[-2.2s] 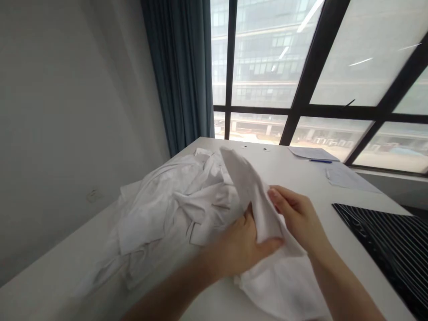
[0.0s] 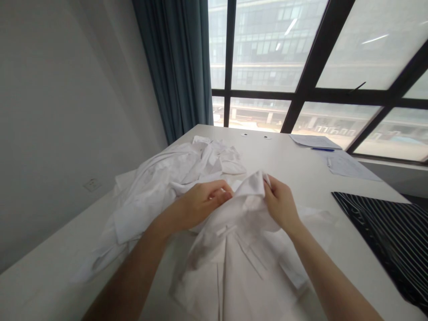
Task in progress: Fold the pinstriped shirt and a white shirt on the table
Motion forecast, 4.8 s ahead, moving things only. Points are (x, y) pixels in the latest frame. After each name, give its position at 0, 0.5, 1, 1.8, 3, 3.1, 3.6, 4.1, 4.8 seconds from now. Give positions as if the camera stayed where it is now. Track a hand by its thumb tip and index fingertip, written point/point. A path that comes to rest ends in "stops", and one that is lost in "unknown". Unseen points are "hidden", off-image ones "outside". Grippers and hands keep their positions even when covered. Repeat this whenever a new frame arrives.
white shirt: (241, 250) (249, 238) (242, 239) (237, 237) (240, 239) (239, 239) (247, 220) (238, 233) (244, 233)
left hand: (233, 192)/(230, 204) (228, 197)/(226, 205) (227, 179)/(219, 186) (204, 166)/(203, 173) (187, 196)/(195, 189) (181, 185)/(188, 183) (151, 159)/(159, 157) (160, 171)/(163, 164) (226, 193)/(228, 197)
right hand: (259, 180)/(261, 193) (270, 173)/(269, 184) (256, 193)/(255, 188) (280, 176)/(281, 175) (273, 183)/(276, 183) (281, 184)/(283, 182) (330, 175)/(331, 175) (304, 174)/(309, 174) (274, 182)/(272, 184)

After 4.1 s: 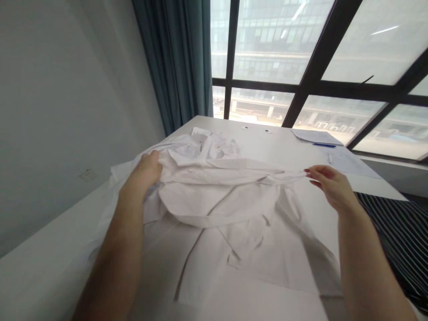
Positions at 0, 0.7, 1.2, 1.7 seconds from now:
white shirt: (237, 227) (244, 227) (236, 232) (225, 231)
left hand: (157, 162)/(160, 155) (227, 186)/(228, 190) (135, 161)/(143, 155) (154, 158)/(157, 167)
right hand: (308, 168)/(312, 169) (276, 176)/(274, 178) unknown

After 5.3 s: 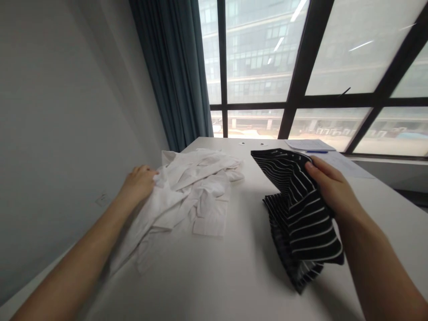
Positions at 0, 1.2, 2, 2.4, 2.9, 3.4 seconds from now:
white shirt: (181, 196) (176, 187) stops
black pinstriped shirt: (300, 210) (237, 194) (251, 201) (245, 209) (246, 209) (250, 206)
left hand: (156, 178)/(162, 176) (188, 164)/(190, 165) (228, 202)/(226, 202) (226, 177)/(229, 183) (225, 191)/(225, 186) (224, 182)/(225, 183)
right hand: (303, 163)/(299, 161) (313, 161)/(309, 164) (272, 163)/(269, 167) (260, 184)/(249, 171) (250, 180)/(241, 178) (262, 172)/(257, 170)

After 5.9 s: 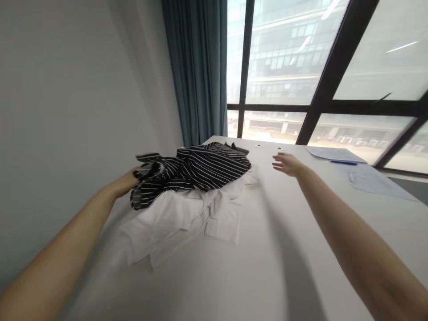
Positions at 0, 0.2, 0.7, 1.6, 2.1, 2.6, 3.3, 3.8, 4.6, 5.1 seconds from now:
white shirt: (187, 212) (187, 212) (187, 212) (187, 212) (187, 212) (182, 224) (195, 213) stops
black pinstriped shirt: (197, 168) (200, 169) (204, 171) (211, 176) (210, 177) (210, 174) stops
left hand: (162, 166)/(159, 171) (155, 173)/(158, 185) unknown
right hand: (271, 149)/(270, 151) (275, 187)/(272, 186) (316, 243)/(306, 239) (322, 249)/(312, 245) (320, 251)/(312, 249) (320, 250)/(312, 251) (301, 260)/(290, 241) stops

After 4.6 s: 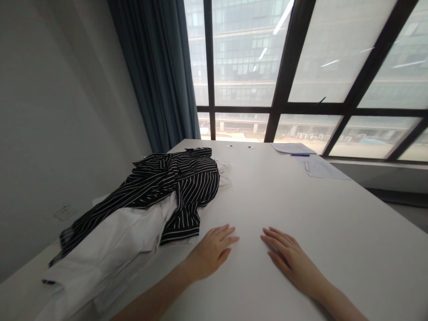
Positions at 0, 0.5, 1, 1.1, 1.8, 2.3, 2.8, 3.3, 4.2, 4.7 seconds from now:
black pinstriped shirt: (169, 182) (169, 182) (169, 182) (169, 182) (169, 182) (169, 182) (169, 182) (173, 191) (196, 185) (189, 220)
left hand: (226, 250)/(239, 241) (226, 249)/(239, 240) (227, 249)/(240, 240) (227, 249)/(239, 240) (227, 249)/(240, 241) (191, 205)/(195, 194) (179, 201)/(184, 199) (232, 223)/(233, 228) (120, 202)/(129, 191) (181, 289)/(190, 288)

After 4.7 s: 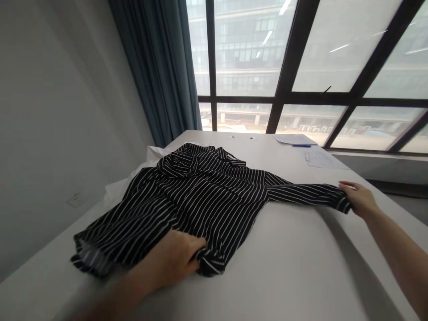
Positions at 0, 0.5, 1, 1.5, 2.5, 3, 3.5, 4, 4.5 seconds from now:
black pinstriped shirt: (197, 201) (201, 206) (208, 216) (233, 223) (234, 225) (233, 219) (236, 214) stops
left hand: (193, 254)/(200, 255) (217, 244)/(220, 246) (233, 293)/(247, 255) (222, 218)/(229, 208) (143, 151)/(145, 152) (184, 150)/(183, 144) (200, 158)/(199, 153) (202, 150)/(205, 146) (221, 165)/(223, 160)
right hand: (340, 180)/(335, 181) (255, 215)/(253, 202) (281, 209)/(275, 197) (293, 203)/(284, 195) (282, 207)/(276, 203) (293, 169)/(287, 168) (271, 174)/(272, 171) (277, 168)/(275, 163) (256, 175)/(255, 171)

